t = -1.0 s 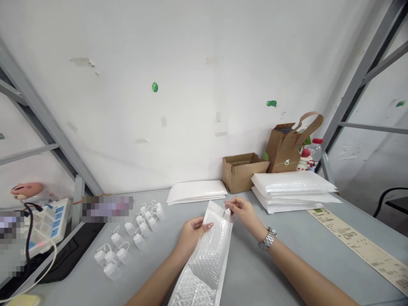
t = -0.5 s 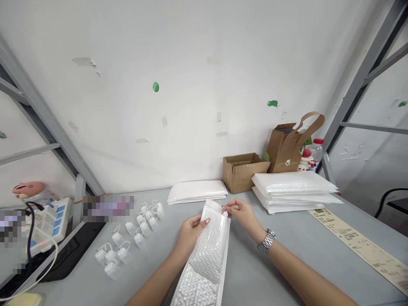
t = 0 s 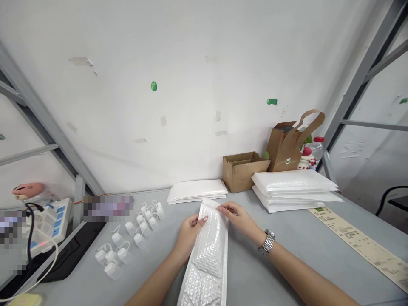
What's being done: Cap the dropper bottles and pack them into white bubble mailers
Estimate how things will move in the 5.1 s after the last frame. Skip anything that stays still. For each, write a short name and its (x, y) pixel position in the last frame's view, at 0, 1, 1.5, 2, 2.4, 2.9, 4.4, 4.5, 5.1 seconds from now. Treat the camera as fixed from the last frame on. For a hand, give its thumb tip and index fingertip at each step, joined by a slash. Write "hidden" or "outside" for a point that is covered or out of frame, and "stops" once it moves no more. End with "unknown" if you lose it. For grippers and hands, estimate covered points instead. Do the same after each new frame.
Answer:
small white dropper bottle: (140, 242) (140, 242) (139, 244) (185, 221) (226, 207) (223, 213) hidden hidden hidden
small white dropper bottle: (161, 212) (161, 212) (161, 212) (161, 212) (161, 212) (161, 212) (160, 214) (161, 209) (222, 206)
right hand: (219, 208)/(218, 213) (219, 213)/(217, 206) (132, 239)/(131, 234) (193, 211)/(191, 211) (233, 199)/(232, 200) (222, 205)/(226, 211) (157, 205)/(156, 208) (162, 200)/(161, 203) (232, 200)/(232, 202)

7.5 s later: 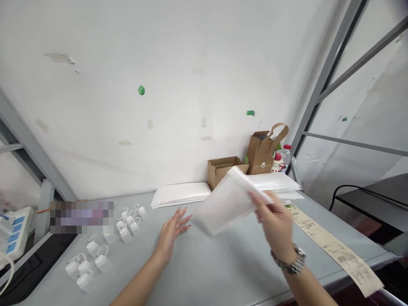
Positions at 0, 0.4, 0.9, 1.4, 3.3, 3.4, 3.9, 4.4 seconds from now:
white bubble mailer: (228, 202) (282, 172) (266, 178) stops
white bubble mailer: (180, 193) (180, 193) (180, 193) (176, 195) hidden hidden (186, 263) (190, 254)
small white dropper bottle: (135, 229) (135, 229) (135, 229) (135, 229) (135, 229) (135, 231) (165, 219) (211, 201)
left hand: (179, 209)/(185, 208) (179, 214)/(184, 211) (184, 214)/(188, 214) (186, 214)/(189, 215) unknown
right hand: (238, 197)/(240, 205) (274, 181)/(263, 173) (243, 190)/(245, 181) (192, 199)/(193, 191) (133, 226)/(133, 217) (128, 230)/(131, 220) (166, 203)/(167, 208) (219, 194)/(218, 194)

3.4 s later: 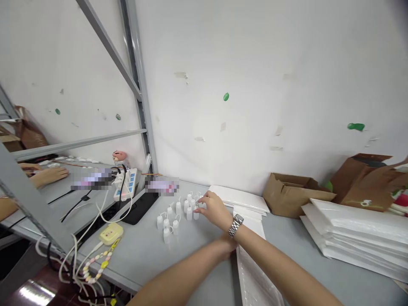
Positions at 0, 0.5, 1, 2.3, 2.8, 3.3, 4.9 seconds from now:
small white dropper bottle: (196, 213) (225, 215) (276, 219) hidden hidden hidden hidden
small white dropper bottle: (202, 201) (202, 201) (202, 201) (202, 201) (198, 206) (219, 208) hidden
right hand: (195, 210)/(196, 203) (232, 201)/(231, 206) (294, 215)/(289, 215) (262, 222)/(260, 223) (195, 209)/(191, 203) (228, 202)/(226, 205) (207, 192)/(206, 195)

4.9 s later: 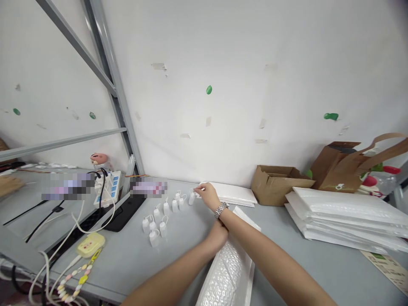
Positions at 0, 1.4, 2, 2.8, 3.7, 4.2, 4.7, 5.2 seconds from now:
white bubble mailer: hidden (259, 258) (255, 257) (255, 258) (342, 223) (391, 203) (388, 209) (388, 209)
white bubble mailer: (232, 193) (232, 193) (232, 193) (232, 193) (232, 193) (232, 193) (232, 193) (220, 191)
small white dropper bottle: (192, 199) (254, 215) hidden hidden hidden hidden hidden hidden
right hand: (195, 190)/(194, 193) (256, 208)/(257, 212) (243, 217)/(249, 229) (248, 217)/(238, 213) unknown

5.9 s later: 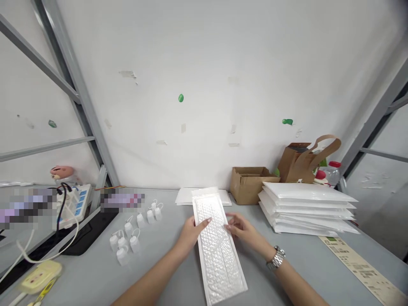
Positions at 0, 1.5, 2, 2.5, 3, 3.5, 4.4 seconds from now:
white bubble mailer: (218, 247) outside (231, 300) (229, 301) (226, 301) (229, 303) (226, 303)
small white dropper bottle: (135, 244) (173, 247) (194, 254) hidden hidden hidden hidden
small white dropper bottle: (122, 257) (122, 257) (122, 257) (133, 251) (148, 249) (199, 258) hidden
left hand: (213, 217)/(212, 218) (179, 247)/(174, 238) (193, 254)/(196, 250) (139, 243)/(131, 236) (146, 239)/(147, 239) (197, 247)/(196, 247) (124, 239)/(118, 239)
right hand: (227, 225)/(227, 222) (196, 264)/(200, 270) (200, 262)/(201, 268) (200, 256)/(205, 265) (198, 260)/(202, 268) (202, 267)/(202, 272) (200, 261)/(203, 270)

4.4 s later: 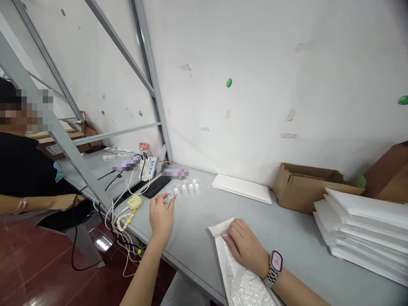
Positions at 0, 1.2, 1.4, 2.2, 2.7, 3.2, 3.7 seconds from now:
white bubble mailer: (244, 275) (243, 277) (243, 276) (243, 275) (241, 272) (234, 252) (249, 264)
small white dropper bottle: (168, 200) (223, 225) (223, 227) hidden hidden hidden hidden
left hand: (173, 196)/(170, 195) (221, 215)/(219, 216) (223, 214)/(219, 215) (225, 219)/(232, 220) (225, 216)/(231, 214) (248, 255)/(242, 236) (256, 278)/(254, 262)
right hand: (226, 235)/(228, 244) (225, 241)/(226, 247) (225, 241)/(226, 247) (232, 234)/(231, 242) (234, 227)/(235, 238) (253, 208)/(264, 195) (275, 224)/(259, 213)

